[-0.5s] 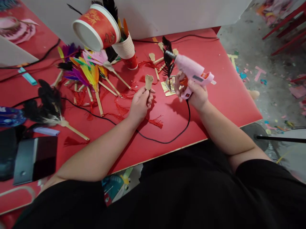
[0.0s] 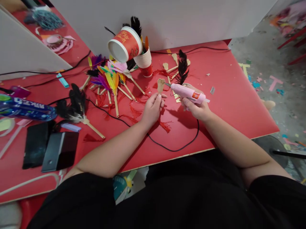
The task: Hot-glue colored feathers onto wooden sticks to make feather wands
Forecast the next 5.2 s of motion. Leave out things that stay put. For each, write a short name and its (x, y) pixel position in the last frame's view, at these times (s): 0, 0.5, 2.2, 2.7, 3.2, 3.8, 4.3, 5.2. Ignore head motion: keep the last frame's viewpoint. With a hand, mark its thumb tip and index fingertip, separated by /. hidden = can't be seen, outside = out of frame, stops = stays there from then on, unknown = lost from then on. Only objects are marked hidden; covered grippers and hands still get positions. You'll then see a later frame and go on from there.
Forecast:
pink hot glue gun: (192, 90) (183, 98) hidden hidden (186, 95) (203, 80) (208, 94) (211, 98)
orange feather: (146, 42) (146, 42) (146, 42) (146, 42) (146, 42) (146, 42) (146, 42) (154, 17)

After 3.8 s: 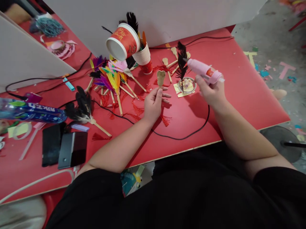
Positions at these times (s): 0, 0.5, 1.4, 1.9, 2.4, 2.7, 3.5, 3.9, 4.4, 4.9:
wooden stick with red tassel: (161, 82) (160, 82) (164, 81) (162, 81) (161, 84) (161, 83) (162, 83) (172, 90) stops
pink hot glue gun: (205, 71) (211, 86) (214, 90) (216, 93) stops
orange feather: (144, 39) (144, 39) (149, 9) outside (176, 76) (173, 76) (180, 70) (181, 68) (180, 70) (179, 72)
left hand: (163, 85)/(167, 90) (161, 86)/(166, 89) (163, 87)/(168, 89) (163, 87)/(168, 90) (171, 90)/(168, 93) (173, 91)/(169, 97) (159, 87)/(165, 89) (172, 92)/(172, 89) (172, 93)/(173, 92) (172, 94)/(172, 92)
right hand: (194, 76)/(191, 76) (201, 91)/(201, 90) (149, 51)/(145, 38) (159, 1)/outside (169, 78)/(178, 74) (169, 80)/(176, 76) (168, 86)/(176, 80) (168, 82)/(179, 75) (168, 84)/(179, 78) (170, 85)/(178, 79)

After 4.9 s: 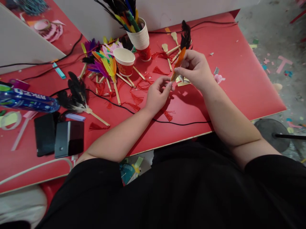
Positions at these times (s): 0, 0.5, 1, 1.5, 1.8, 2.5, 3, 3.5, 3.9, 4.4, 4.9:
orange feather: (180, 59) (180, 57) (180, 59) (179, 58) (179, 58) (176, 57) (171, 56) (177, 59) stops
right hand: (170, 72)/(179, 66) (169, 72)/(181, 66) (168, 73)/(181, 65) (168, 71)/(179, 67) (169, 72)/(178, 67) (169, 63)/(177, 66) (168, 70)/(176, 69) (167, 64)/(178, 68) (167, 66)/(178, 68) (168, 65)/(178, 69) (169, 63)/(180, 70)

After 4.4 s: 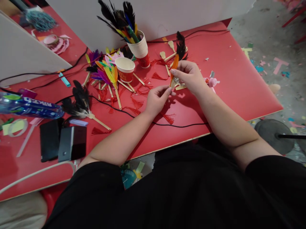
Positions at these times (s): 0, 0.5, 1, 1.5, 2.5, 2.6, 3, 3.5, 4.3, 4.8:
wooden stick with red tassel: (172, 83) (172, 83) (171, 83) (171, 81) (168, 78) stops
orange feather: (175, 64) (176, 64) (174, 63) (172, 64) (168, 63) stops
right hand: (165, 70)/(175, 73) (166, 69)/(177, 74) (164, 75)/(175, 74) (171, 60)/(175, 60) (142, 24)/(135, 22) (140, 21)/(130, 15) (137, 19)/(134, 24) (140, 14)/(132, 15) (141, 15)/(131, 14) outside

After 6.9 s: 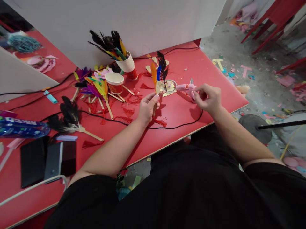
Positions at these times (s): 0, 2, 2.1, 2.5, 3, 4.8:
wooden stick with red tassel: (158, 90) (149, 86) (149, 86) (150, 85) (151, 86) (147, 86)
pink hot glue gun: (188, 88) (165, 87) (164, 87) (164, 87) (166, 87) (185, 79)
orange feather: (154, 74) (143, 72) (143, 71) (143, 71) (144, 71) (138, 72)
blue feather: (159, 72) (141, 75) (141, 75) (141, 74) (142, 74) hidden
left hand: (160, 94)/(160, 93) (151, 89)/(151, 89) (151, 90)/(151, 89) (152, 90)/(151, 88) (153, 91)/(151, 88) (150, 90)/(150, 88)
right hand: (187, 95)/(191, 93) (162, 95)/(158, 94) (162, 96)/(158, 94) (163, 96)/(157, 94) (162, 97)/(159, 93) (180, 84)/(181, 88)

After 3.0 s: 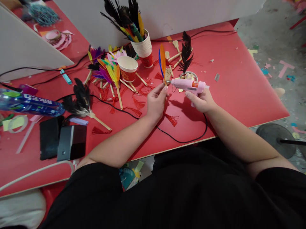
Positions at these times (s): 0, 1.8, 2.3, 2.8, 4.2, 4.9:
wooden stick with red tassel: (167, 78) (163, 78) (170, 80) (175, 84) stops
pink hot glue gun: (190, 85) (214, 76) (215, 90) stops
orange feather: (163, 59) (156, 59) (166, 60) (174, 60) (178, 64) (177, 65)
blue feather: (160, 62) hidden (170, 55) (186, 58) stops
left hand: (169, 84)/(168, 81) (166, 82)/(166, 80) (171, 85)/(171, 83) (176, 91)/(177, 90) (178, 88)/(179, 88) (178, 89)/(179, 87)
right hand: (181, 95)/(177, 89) (204, 80)/(203, 85) (228, 86)/(227, 81) (169, 75)/(181, 79) (170, 74)/(178, 69) (168, 78)/(177, 71)

